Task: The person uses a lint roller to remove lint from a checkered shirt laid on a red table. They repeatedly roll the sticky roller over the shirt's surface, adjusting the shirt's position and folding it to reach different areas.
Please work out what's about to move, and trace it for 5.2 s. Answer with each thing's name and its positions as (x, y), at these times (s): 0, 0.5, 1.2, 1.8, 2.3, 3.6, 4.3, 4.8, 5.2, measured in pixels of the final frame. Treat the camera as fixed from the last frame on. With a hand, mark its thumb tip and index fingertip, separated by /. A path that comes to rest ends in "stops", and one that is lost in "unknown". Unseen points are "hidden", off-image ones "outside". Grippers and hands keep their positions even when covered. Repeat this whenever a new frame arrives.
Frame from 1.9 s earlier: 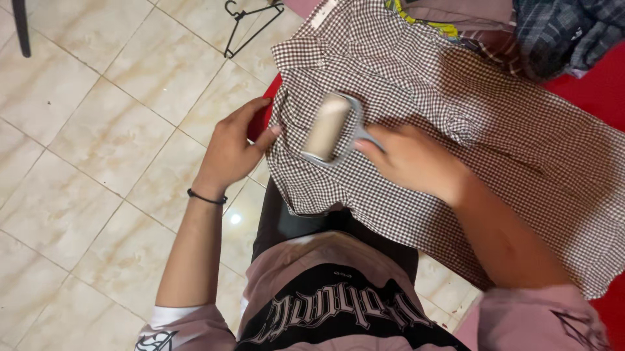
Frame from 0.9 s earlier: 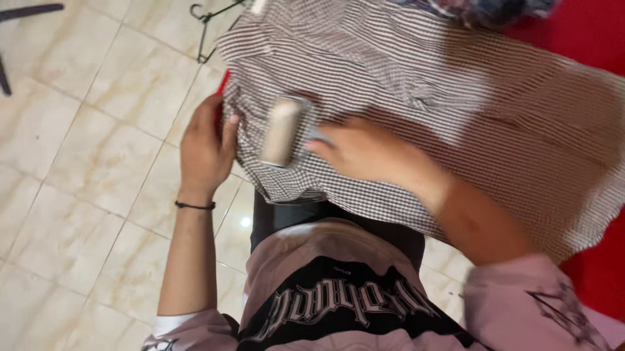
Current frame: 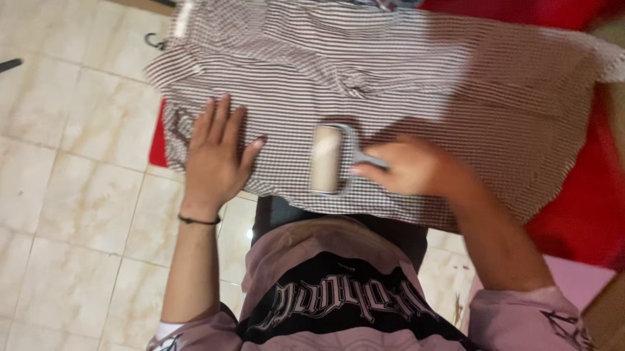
grey-handled lint roller: (341, 160) (356, 166) (447, 182) (450, 181) (470, 194) (501, 185) (469, 212) (498, 224) (434, 202)
left hand: (261, 141)/(239, 108) (316, 159)/(303, 121) (409, 192)/(410, 153) (411, 198)/(415, 157) (424, 210)/(434, 164) (385, 182)/(376, 127) (295, 139)/(279, 93) (289, 138)/(276, 94) (280, 130)/(266, 86)
right hand: (360, 173)/(377, 177) (377, 180)/(396, 188) (467, 197)/(479, 202) (471, 193)/(474, 195) (499, 208)/(501, 202) (525, 198)/(530, 191) (490, 227)/(491, 223) (519, 241)/(522, 241) (452, 215)/(446, 218)

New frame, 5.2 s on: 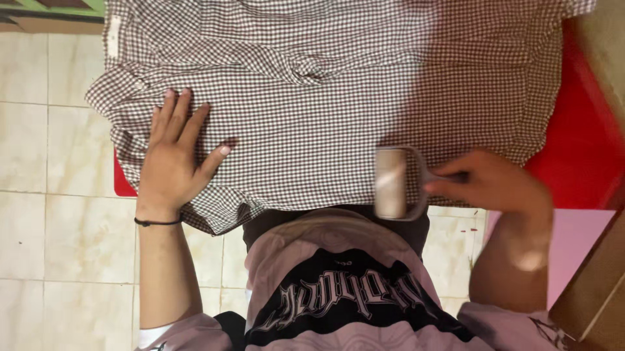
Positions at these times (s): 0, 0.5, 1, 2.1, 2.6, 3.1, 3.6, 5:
grey-handled lint roller: (408, 181) (332, 186) (349, 185) (173, 194) (162, 188) (158, 183) (167, 191) (293, 165)
left hand: (231, 145)/(206, 104) (217, 172)/(187, 129) (219, 181)/(178, 130) (123, 201)/(103, 180) (153, 198)/(136, 181) (166, 207)/(132, 182) (171, 203)/(137, 182) (211, 172)/(193, 146)
right hand: (427, 192)/(424, 194) (351, 199)/(351, 183) (376, 199)/(370, 168) (195, 205)/(207, 181) (183, 202)/(196, 176) (183, 196)/(196, 171) (184, 205)/(195, 181) (308, 183)/(309, 167)

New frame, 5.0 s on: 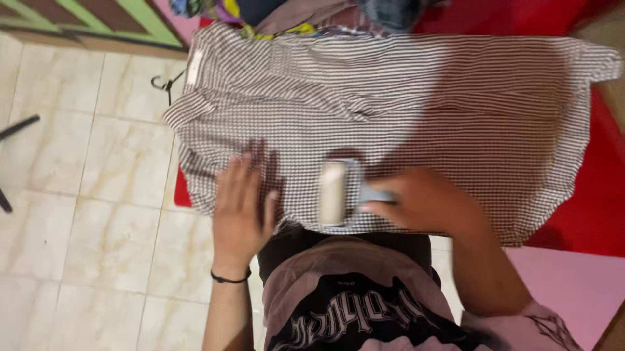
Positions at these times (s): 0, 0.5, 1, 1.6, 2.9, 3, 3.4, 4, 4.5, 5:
grey-handled lint roller: (348, 194) (439, 209) (454, 214) (598, 184) (603, 212) stops
left hand: (269, 194)/(258, 169) (280, 178)/(268, 156) (350, 177)/(343, 148) (546, 189)/(553, 168) (236, 186)/(215, 197) (211, 184)/(193, 196) (209, 204)/(175, 199) (211, 207)/(211, 194) (265, 220)/(257, 209) (255, 139)/(245, 142)
right hand: (361, 212)/(358, 197) (453, 225)/(445, 209) (474, 233)/(464, 221) (591, 210)/(614, 208) (462, 218)/(474, 204) (432, 232)/(441, 215) (308, 242)/(304, 217) (279, 206)/(272, 202) (289, 175)/(280, 165) (291, 196)/(266, 189)

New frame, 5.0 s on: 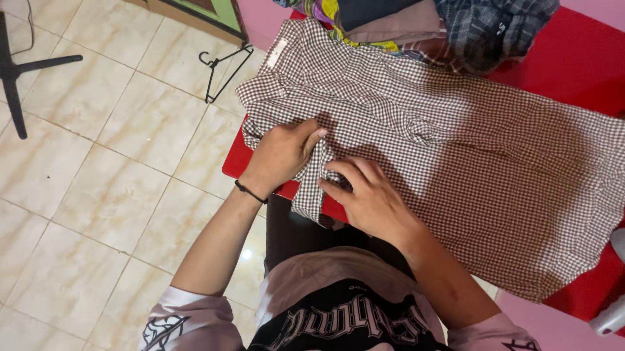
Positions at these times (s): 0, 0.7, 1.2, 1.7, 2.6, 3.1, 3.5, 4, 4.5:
left hand: (327, 134)/(314, 134) (324, 189)/(331, 165) (336, 169)/(331, 141) (335, 178)/(374, 174) (361, 202)/(345, 157) (339, 223)/(331, 211) (353, 203)/(349, 147) (380, 213)/(367, 158) (370, 224)/(368, 154)
right hand: (342, 196)/(322, 183) (357, 179)/(352, 148) (400, 165)/(389, 154) (400, 162)/(397, 133) (416, 177)/(460, 121) (528, 194)/(545, 146) (535, 210)/(544, 170) (526, 186)/(571, 165) (484, 206)/(523, 166)

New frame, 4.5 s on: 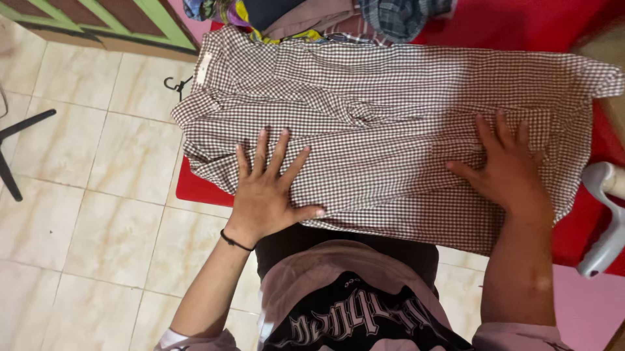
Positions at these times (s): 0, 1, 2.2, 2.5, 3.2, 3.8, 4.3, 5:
grey-handled lint roller: (612, 202) (612, 202) (612, 202) outside (430, 172) (361, 164) (356, 169) (306, 183)
left hand: (327, 216)/(308, 147) (313, 226)/(305, 156) (428, 196)/(434, 160) (573, 202)/(595, 174) (337, 182)/(332, 149) (256, 192)/(243, 162) (222, 195)/(202, 165) (207, 188)/(212, 181)
right hand: (446, 168)/(477, 116) (539, 149)/(537, 128) (511, 165)/(556, 148) (611, 223)/outside (453, 196)/(446, 159) (379, 179)/(361, 148) (370, 191)/(355, 159) (316, 202)/(302, 165)

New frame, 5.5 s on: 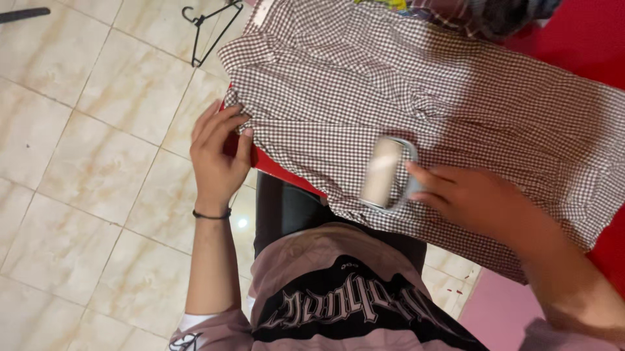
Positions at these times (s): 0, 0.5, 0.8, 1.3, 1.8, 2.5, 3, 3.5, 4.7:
grey-handled lint roller: (396, 176) (374, 169) (403, 177) (453, 194) (429, 186) (482, 189) (477, 186) (492, 162) (540, 178)
left hand: (249, 129)/(247, 118) (283, 144)/(273, 108) (314, 164)/(313, 125) (331, 188)/(318, 124) (329, 171)/(315, 121) (358, 173)/(355, 136) (432, 180)/(423, 133) (438, 194)/(423, 130) (436, 195)/(424, 131)
right hand: (413, 202)/(401, 170) (392, 193)/(380, 165) (412, 195)/(399, 169) (461, 210)/(459, 182) (442, 202)/(434, 185) (493, 202)/(486, 197) (492, 197)/(489, 200) (509, 170)/(497, 165) (552, 187)/(545, 193)

